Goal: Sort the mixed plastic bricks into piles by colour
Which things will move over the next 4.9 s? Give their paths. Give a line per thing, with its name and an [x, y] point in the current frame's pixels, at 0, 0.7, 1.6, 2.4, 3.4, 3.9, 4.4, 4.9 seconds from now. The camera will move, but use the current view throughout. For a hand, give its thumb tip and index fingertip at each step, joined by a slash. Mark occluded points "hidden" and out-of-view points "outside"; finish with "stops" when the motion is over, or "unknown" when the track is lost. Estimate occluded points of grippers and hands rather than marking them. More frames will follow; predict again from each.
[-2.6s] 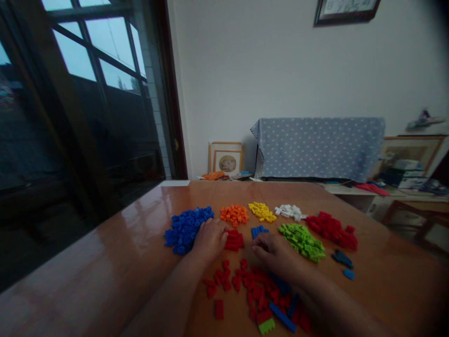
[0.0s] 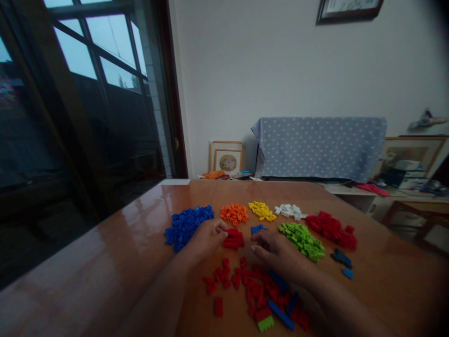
left hand: [228, 235]/[229, 234] [222, 236]/[226, 236] [224, 240]/[228, 240] [237, 253]/[238, 252] [224, 244]/[225, 241] [223, 246]/[226, 242] [225, 237]/[225, 236] [227, 232]/[226, 236]
right hand: [256, 249]/[253, 247] [258, 249]/[256, 253] [270, 261]/[267, 264] [257, 260]/[253, 260] [258, 246]/[255, 247] [261, 245]/[259, 247] [263, 243]/[263, 248] [264, 246]/[264, 249]

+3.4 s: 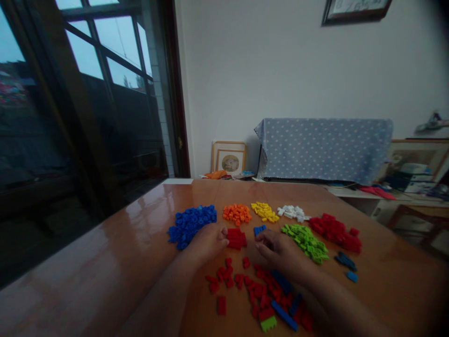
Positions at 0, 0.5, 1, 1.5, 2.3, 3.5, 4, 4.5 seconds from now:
lime green brick: [269, 324] [269, 324] [269, 324] [269, 324] [269, 324] [269, 324] [266, 325] [255, 284]
red brick: [267, 315] [267, 315] [267, 315] [267, 315] [267, 315] [267, 315] [264, 314] [253, 276]
left hand: [227, 243]/[228, 240] [226, 246]/[229, 242] [228, 236]/[228, 236] [231, 232]/[229, 235] [225, 235]/[228, 237] [229, 232]/[232, 233] [232, 234]/[236, 235] [234, 236]/[236, 239]
right hand: [261, 246]/[259, 247] [264, 245]/[262, 247] [266, 243]/[266, 248] [267, 247]/[267, 250] [279, 239]/[277, 242] [290, 276]/[285, 271] [283, 328]/[275, 292] [273, 258]/[275, 258]

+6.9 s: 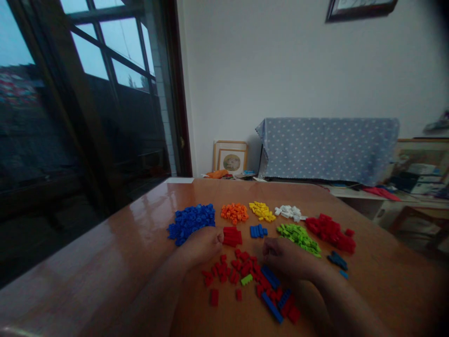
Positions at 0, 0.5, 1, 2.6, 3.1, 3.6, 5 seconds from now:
left hand: [216, 248]/[220, 248] [219, 250]/[225, 252] [216, 244]/[221, 246] [221, 242]/[229, 240] [220, 243]/[230, 243] [220, 241]/[227, 245] [221, 237]/[224, 240]
right hand: [269, 260]/[269, 261] [256, 253]/[254, 257] [247, 261]/[248, 258] [237, 231]/[242, 233] [239, 230]/[241, 229] [247, 235]/[245, 235] [246, 243]/[243, 236]

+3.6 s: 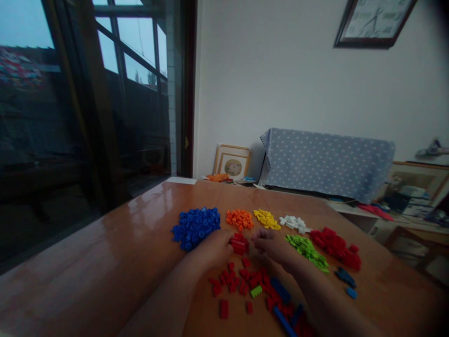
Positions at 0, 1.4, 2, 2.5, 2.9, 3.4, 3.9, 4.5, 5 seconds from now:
right hand: [256, 243]/[255, 243] [255, 251]/[251, 244] [254, 248]/[253, 246] [263, 262]/[257, 258] [257, 259]/[254, 256] [256, 257]/[254, 257] [254, 253]/[257, 256] [266, 258]/[269, 259] [261, 264]/[261, 262]

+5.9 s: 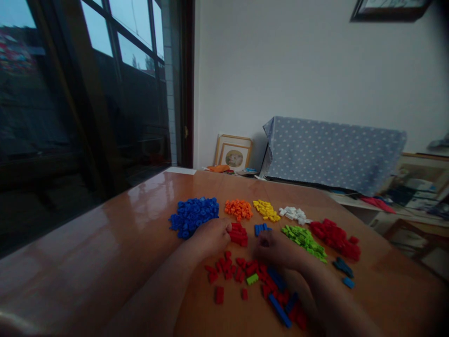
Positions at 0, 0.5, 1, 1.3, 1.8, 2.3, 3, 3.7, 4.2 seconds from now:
long blue brick: [276, 278] [276, 278] [269, 255] [268, 255] stops
right hand: [260, 251]/[261, 252] [281, 278]/[275, 267] [273, 250]/[270, 246] [274, 250]/[275, 251] [272, 250]/[273, 249] [264, 223]/[264, 225] [262, 222]/[263, 224] [266, 244]/[267, 244] [265, 234]/[266, 236]

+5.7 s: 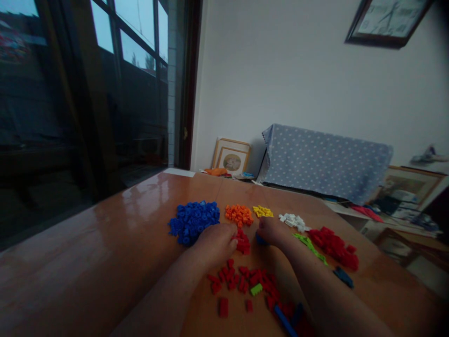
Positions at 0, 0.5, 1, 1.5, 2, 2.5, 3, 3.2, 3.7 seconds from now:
long blue brick: [284, 321] [284, 321] [277, 309] [271, 297] [270, 295] [264, 280] [262, 237] stops
right hand: [260, 229]/[263, 226] [276, 256]/[278, 252] unknown

